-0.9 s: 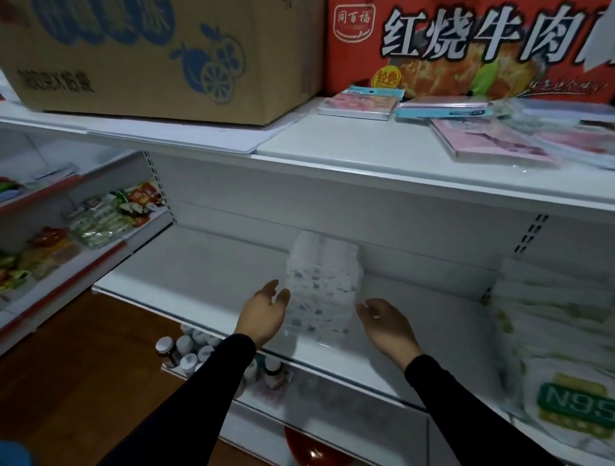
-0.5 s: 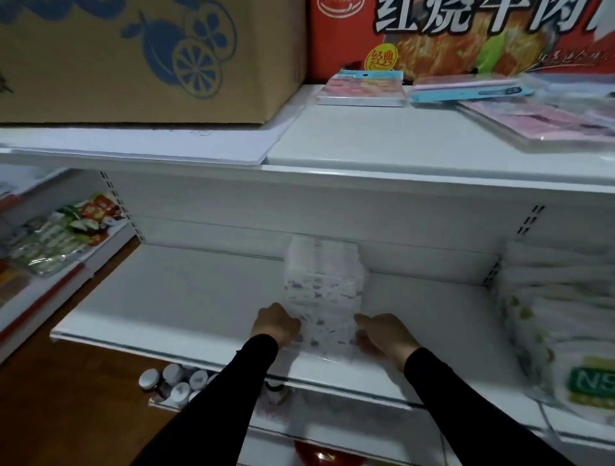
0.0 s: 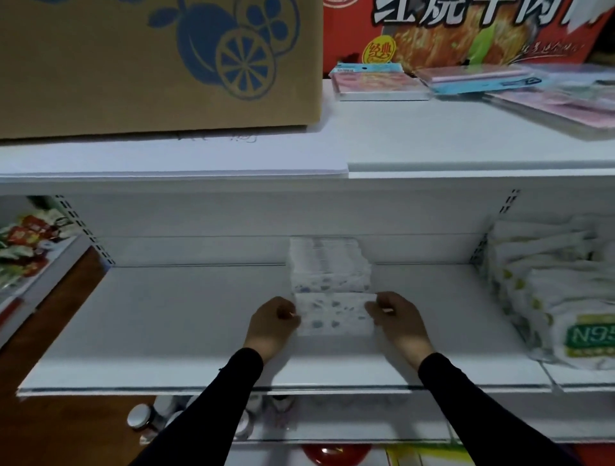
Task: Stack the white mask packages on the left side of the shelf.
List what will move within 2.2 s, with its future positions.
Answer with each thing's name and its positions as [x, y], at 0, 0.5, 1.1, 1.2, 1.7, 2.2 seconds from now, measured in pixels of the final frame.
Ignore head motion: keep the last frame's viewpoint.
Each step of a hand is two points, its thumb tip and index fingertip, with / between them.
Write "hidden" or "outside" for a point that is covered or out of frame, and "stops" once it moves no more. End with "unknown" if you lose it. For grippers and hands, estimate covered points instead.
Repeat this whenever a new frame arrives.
white patterned mask package: [334, 313] [330, 293] [322, 294] stops
left hand: [297, 319]/[293, 316] [302, 306]/[280, 290] [301, 298]/[281, 272] [305, 299]/[281, 272] [309, 290]/[297, 261] [294, 287]/[277, 261]
right hand: [367, 304]/[371, 307] [362, 299]/[380, 280] [333, 290]/[361, 269] [337, 296]/[367, 267] [343, 290]/[349, 253] [351, 284]/[369, 256]

